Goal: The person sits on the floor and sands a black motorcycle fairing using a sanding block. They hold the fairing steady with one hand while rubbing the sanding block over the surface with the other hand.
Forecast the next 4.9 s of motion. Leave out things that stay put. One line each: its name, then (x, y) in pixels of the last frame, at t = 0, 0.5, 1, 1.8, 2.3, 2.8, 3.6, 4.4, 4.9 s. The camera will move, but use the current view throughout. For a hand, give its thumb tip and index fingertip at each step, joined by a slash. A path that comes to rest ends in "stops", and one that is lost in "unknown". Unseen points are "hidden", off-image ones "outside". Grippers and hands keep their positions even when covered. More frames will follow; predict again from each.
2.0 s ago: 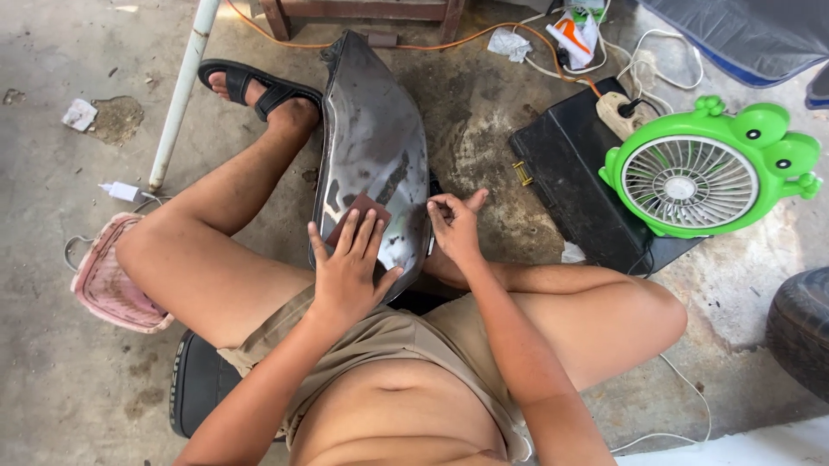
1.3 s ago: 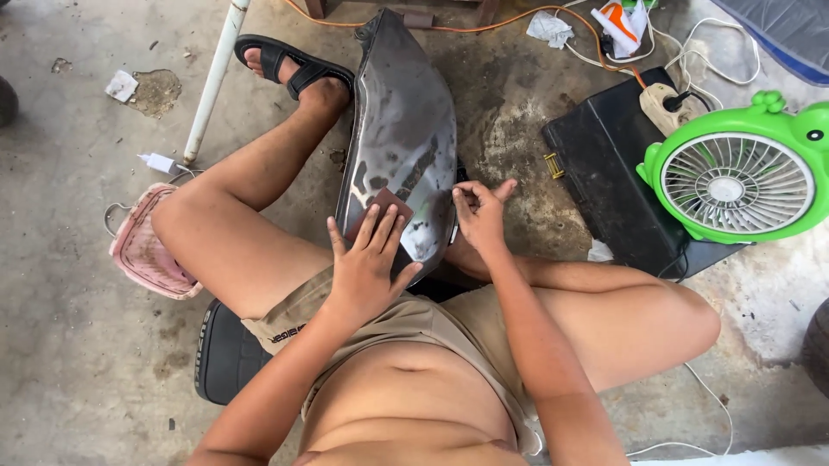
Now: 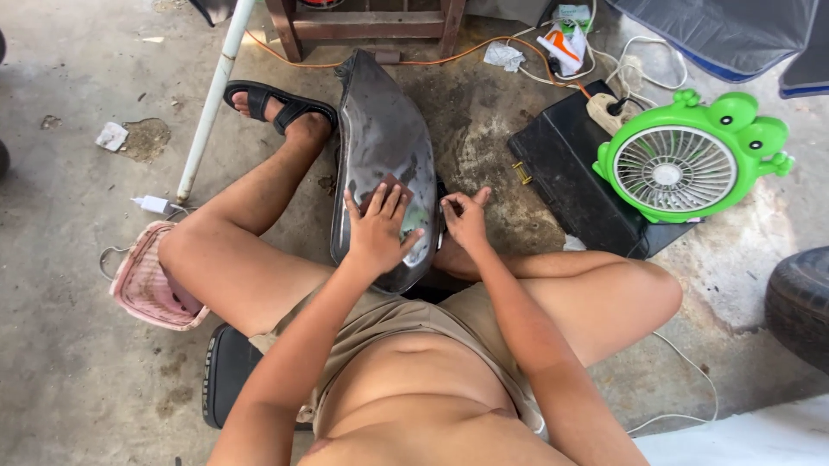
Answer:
reddish-brown sandpaper piece: (387, 198) (393, 193) (392, 196) (399, 195) (387, 214) (388, 217) (409, 215) (412, 198) hidden
left hand: (421, 233)/(402, 201) (432, 226)/(410, 194) (430, 231)/(409, 197) (368, 195)/(357, 174) (355, 192)/(345, 170) (352, 195)/(345, 172) (363, 199)/(354, 178) (359, 197)/(349, 176) (345, 191)/(349, 175)
right hand: (446, 196)/(444, 196) (447, 195)/(445, 195) (439, 200)/(443, 198) (393, 224)/(395, 195) (376, 251)/(383, 202) (383, 250)/(384, 206) (394, 205)/(396, 215) (409, 172)/(412, 202) (350, 209)/(373, 222)

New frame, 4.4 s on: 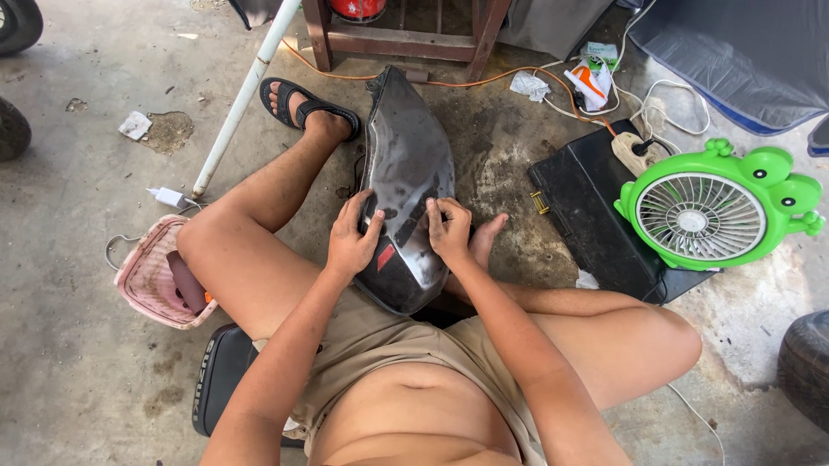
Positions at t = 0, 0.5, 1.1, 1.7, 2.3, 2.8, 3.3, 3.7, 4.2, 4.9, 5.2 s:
left hand: (381, 214)/(372, 191) (367, 206)/(371, 190) (368, 201)/(370, 183) (381, 206)/(375, 182) (381, 202)/(374, 180) (380, 199)/(374, 175) (383, 201)/(375, 179) (385, 202)/(375, 180) (391, 223)/(379, 180) (373, 205)/(374, 180) (377, 208)/(372, 179)
right hand: (435, 194)/(433, 224) (378, 229)/(395, 242) (400, 163)/(417, 191) (379, 206)/(390, 226) (383, 185)/(401, 205) (368, 203)/(392, 218) (393, 173)/(407, 201) (395, 173)/(408, 199) (370, 201)/(394, 217) (389, 169)/(399, 194) (363, 202)/(384, 220)

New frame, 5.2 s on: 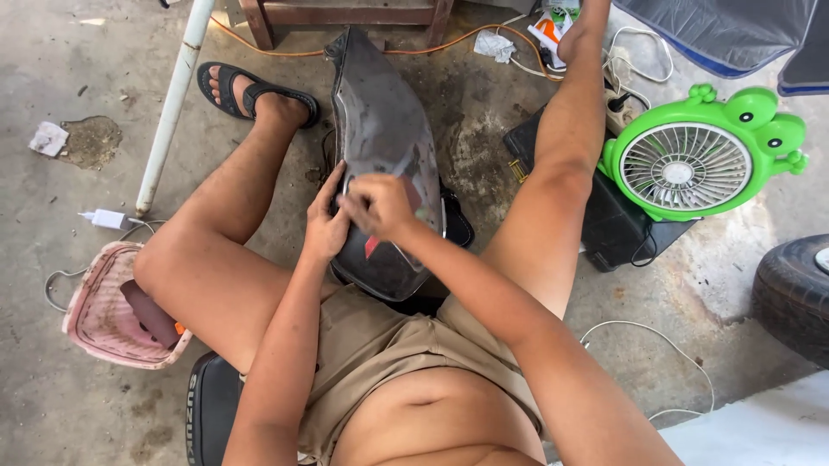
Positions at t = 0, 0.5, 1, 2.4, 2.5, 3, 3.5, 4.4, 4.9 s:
reddish-brown sandpaper piece: (407, 195) (411, 187) (415, 179) (415, 182) (414, 180) (413, 174) (404, 201) (415, 205) (412, 202)
right hand: (340, 192)/(365, 207) (354, 159)/(374, 181) (354, 166)/(373, 190) (351, 174)/(372, 196) (364, 147)/(381, 178) (345, 173)/(368, 191) (332, 208)/(358, 215) (346, 204)/(375, 222) (349, 186)/(369, 211)

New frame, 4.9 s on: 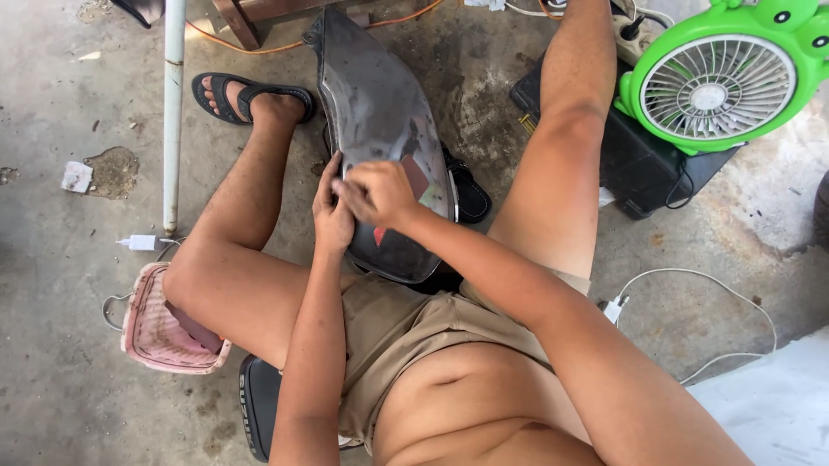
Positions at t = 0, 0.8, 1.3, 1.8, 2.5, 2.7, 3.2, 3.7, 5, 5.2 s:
reddish-brown sandpaper piece: (411, 177) (407, 176) (411, 166) (422, 145) (402, 156) (422, 138) (422, 142) (410, 162) (407, 171) (422, 146)
right hand: (343, 173)/(369, 194) (339, 187)/(360, 197) (340, 170)/(370, 184) (349, 134)/(375, 158) (338, 169)/(366, 180) (356, 115)/(380, 145) (353, 133)/(374, 159) (347, 163)/(370, 180) (336, 178)/(369, 190) (353, 127)/(380, 157)

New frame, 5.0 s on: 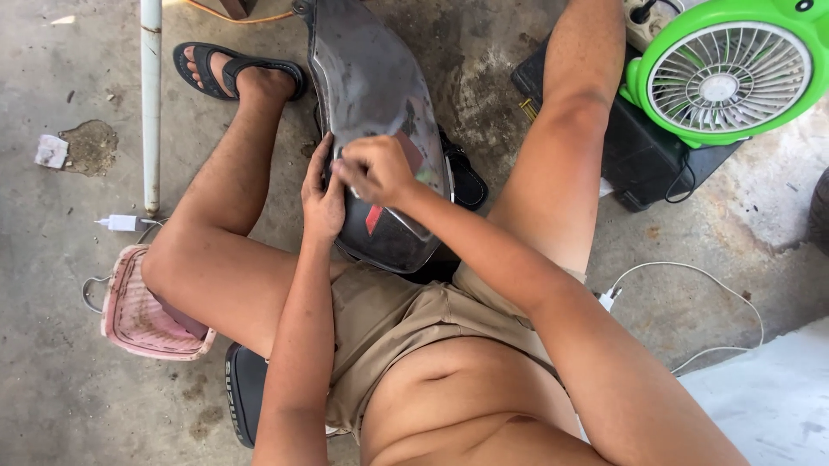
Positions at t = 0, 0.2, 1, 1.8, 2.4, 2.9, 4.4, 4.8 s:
reddish-brown sandpaper piece: (407, 154) (423, 128) (427, 130) (430, 137) (421, 151) (429, 131) hidden (491, 193)
right hand: (333, 158)/(366, 173) (352, 105)/(379, 138) (356, 105)/(380, 139) (363, 105)/(386, 142) (352, 134)/(380, 162) (362, 106)/(381, 138) (424, 161)/(408, 156) (414, 197)/(390, 172)

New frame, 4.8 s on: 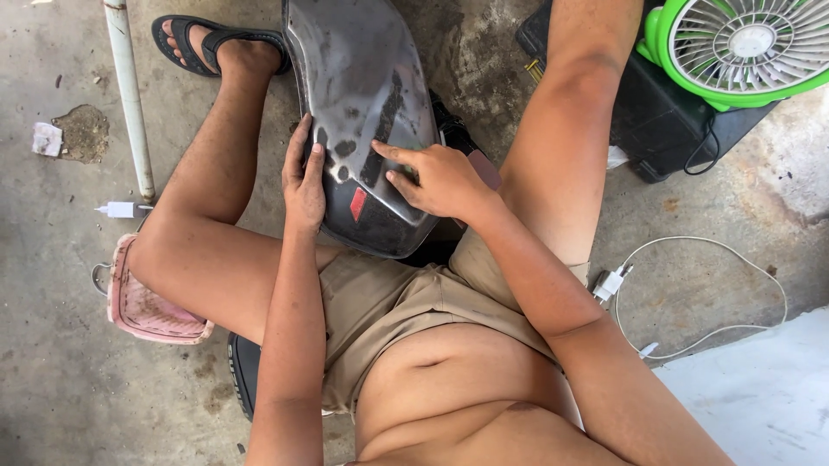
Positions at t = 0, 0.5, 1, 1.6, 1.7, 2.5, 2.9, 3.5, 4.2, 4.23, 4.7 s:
reddish-brown sandpaper piece: (482, 170) (490, 176) (471, 189) (440, 157) (435, 152) (393, 109) (400, 119) (411, 133) (419, 111) (415, 113) (396, 158)
right hand: (399, 176)/(373, 150) (401, 185)/(390, 156) (372, 200)/(378, 145) (392, 142)/(375, 164) (432, 96)/(385, 129) (363, 117)/(390, 144) (343, 136)/(372, 144) (430, 115)/(426, 85) (437, 108)/(432, 87) (432, 112)/(426, 92) (396, 167)/(379, 155)

